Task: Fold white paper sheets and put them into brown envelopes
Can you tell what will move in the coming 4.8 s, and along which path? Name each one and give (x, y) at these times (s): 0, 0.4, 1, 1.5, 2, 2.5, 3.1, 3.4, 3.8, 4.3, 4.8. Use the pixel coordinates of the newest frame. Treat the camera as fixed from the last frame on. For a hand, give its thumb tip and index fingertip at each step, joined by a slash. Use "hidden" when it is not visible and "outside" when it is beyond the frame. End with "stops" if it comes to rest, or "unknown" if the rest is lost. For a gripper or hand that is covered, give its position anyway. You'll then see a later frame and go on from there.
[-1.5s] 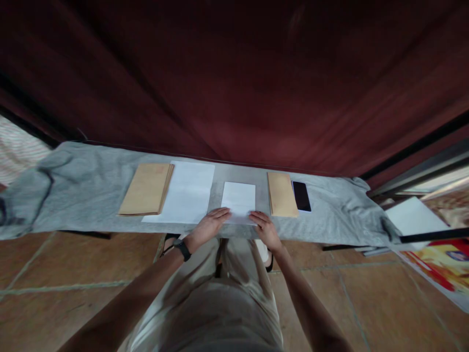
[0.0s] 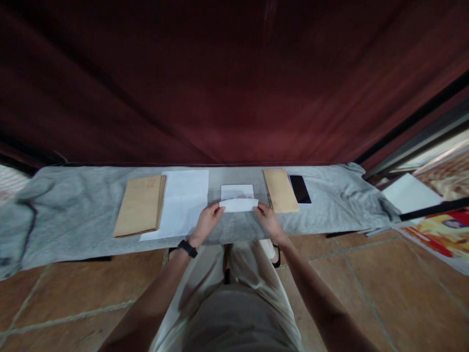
left hand: (223, 208)/(223, 213) (223, 200)/(222, 204) (223, 196)/(222, 199) (223, 195)/(222, 197) (223, 195)/(222, 195) (224, 195)/(223, 194) (224, 194)/(222, 193) (224, 194)/(221, 192) (231, 198)/(232, 189) (230, 202)/(231, 190) (232, 201)/(229, 190)
right hand: (255, 208)/(254, 213) (254, 201)/(253, 203) (253, 197)/(253, 199) (253, 196)/(254, 198) (252, 196)/(255, 195) (251, 195)/(251, 190) (235, 201)/(239, 192) (236, 201)/(238, 191) (236, 202)/(239, 191) (231, 197)/(231, 189) (241, 199)/(242, 189)

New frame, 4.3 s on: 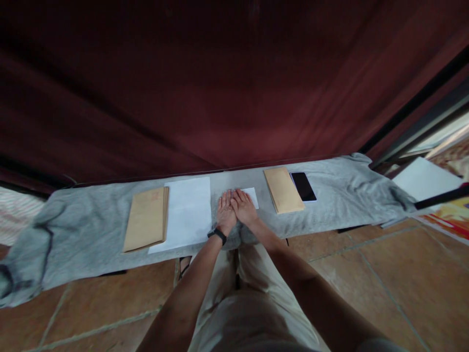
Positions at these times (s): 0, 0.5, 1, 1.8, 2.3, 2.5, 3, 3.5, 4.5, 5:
left hand: (233, 207)/(233, 194) (235, 205)/(230, 194) (229, 208)/(225, 196) (240, 216)/(233, 203) (236, 217)/(230, 204) (235, 215)/(230, 204) (238, 204)/(234, 193) (235, 207)/(228, 196) stops
right hand: (233, 201)/(233, 193) (243, 203)/(244, 192) (251, 204)/(253, 193) (247, 201)/(248, 191) (242, 206)/(242, 195) (244, 206)/(246, 194) (245, 206)/(246, 194) (248, 205)/(250, 193) (245, 213)/(247, 200) (252, 213)/(255, 201)

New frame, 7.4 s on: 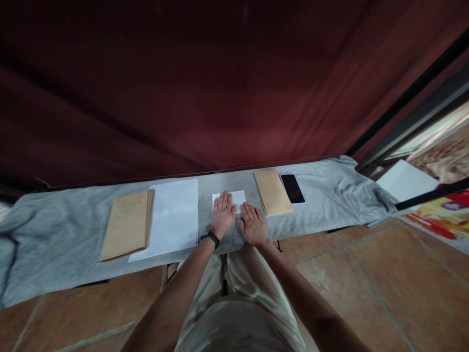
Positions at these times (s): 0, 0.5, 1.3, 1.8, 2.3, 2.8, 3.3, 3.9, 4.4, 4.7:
left hand: (234, 207)/(230, 196) (231, 208)/(230, 196) (233, 214)/(232, 201) (234, 215)/(232, 202) (233, 214)/(232, 202) (232, 215)/(230, 203) (234, 221)/(235, 210) (230, 225)/(231, 211) (230, 228)/(225, 213) (231, 225)/(226, 211)
right hand: (240, 220)/(242, 208) (236, 204)/(235, 197) (238, 205)/(238, 195) (245, 207)/(246, 196) (238, 214)/(238, 203) (242, 216)/(244, 204) (242, 216)/(244, 203) (236, 221)/(236, 209) (241, 224)/(242, 210) (241, 224)/(242, 210)

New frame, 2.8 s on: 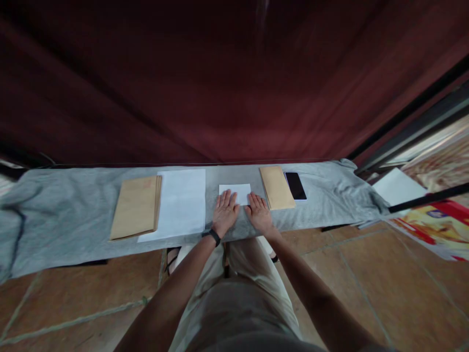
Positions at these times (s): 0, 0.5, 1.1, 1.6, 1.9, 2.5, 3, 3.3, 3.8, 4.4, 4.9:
left hand: (237, 206)/(235, 194) (239, 212)/(241, 201) (236, 214)/(236, 202) (235, 217)/(230, 203) (236, 215)/(232, 201) (238, 200)/(234, 188) (236, 200)/(234, 189) (237, 200)/(235, 189) (236, 204)/(233, 193) stops
right hand: (247, 208)/(249, 196) (246, 207)/(249, 196) (241, 212)/(241, 200) (246, 214)/(247, 202) (246, 215)/(247, 202) (247, 208)/(246, 198) (235, 194)/(236, 187) (239, 195)/(239, 186) (244, 197)/(249, 187) (250, 198)/(251, 198) (250, 198)/(250, 202)

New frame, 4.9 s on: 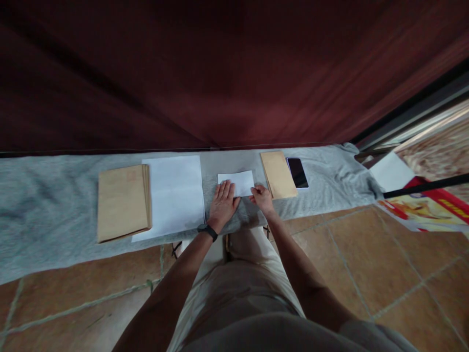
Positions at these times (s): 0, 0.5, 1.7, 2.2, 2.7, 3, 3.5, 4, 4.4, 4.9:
left hand: (238, 199)/(234, 185) (238, 195)/(241, 181) (223, 190)/(218, 180) (223, 193)/(221, 184) (222, 194)/(221, 185) (222, 194)/(221, 186) (240, 194)/(240, 185) (240, 194)/(239, 181) stops
right hand: (251, 188)/(251, 193) (250, 188)/(249, 193) (253, 186)/(252, 187) (253, 185)/(253, 177) (240, 195)/(242, 183) (241, 196)/(245, 184) (242, 196)/(245, 183) (245, 195)/(246, 184) stops

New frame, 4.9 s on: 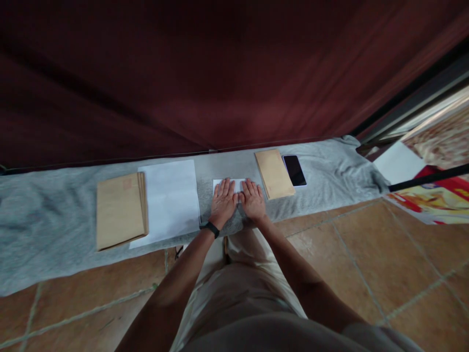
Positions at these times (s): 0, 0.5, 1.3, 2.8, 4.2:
left hand: (235, 195)/(233, 183) (236, 195)/(233, 182) (233, 193)/(229, 181) (235, 200)/(229, 186) (219, 201)/(213, 191)
right hand: (241, 194)/(242, 183) (240, 194)/(242, 183) (238, 193)/(239, 183) (248, 191)/(248, 187) (247, 200)/(249, 203)

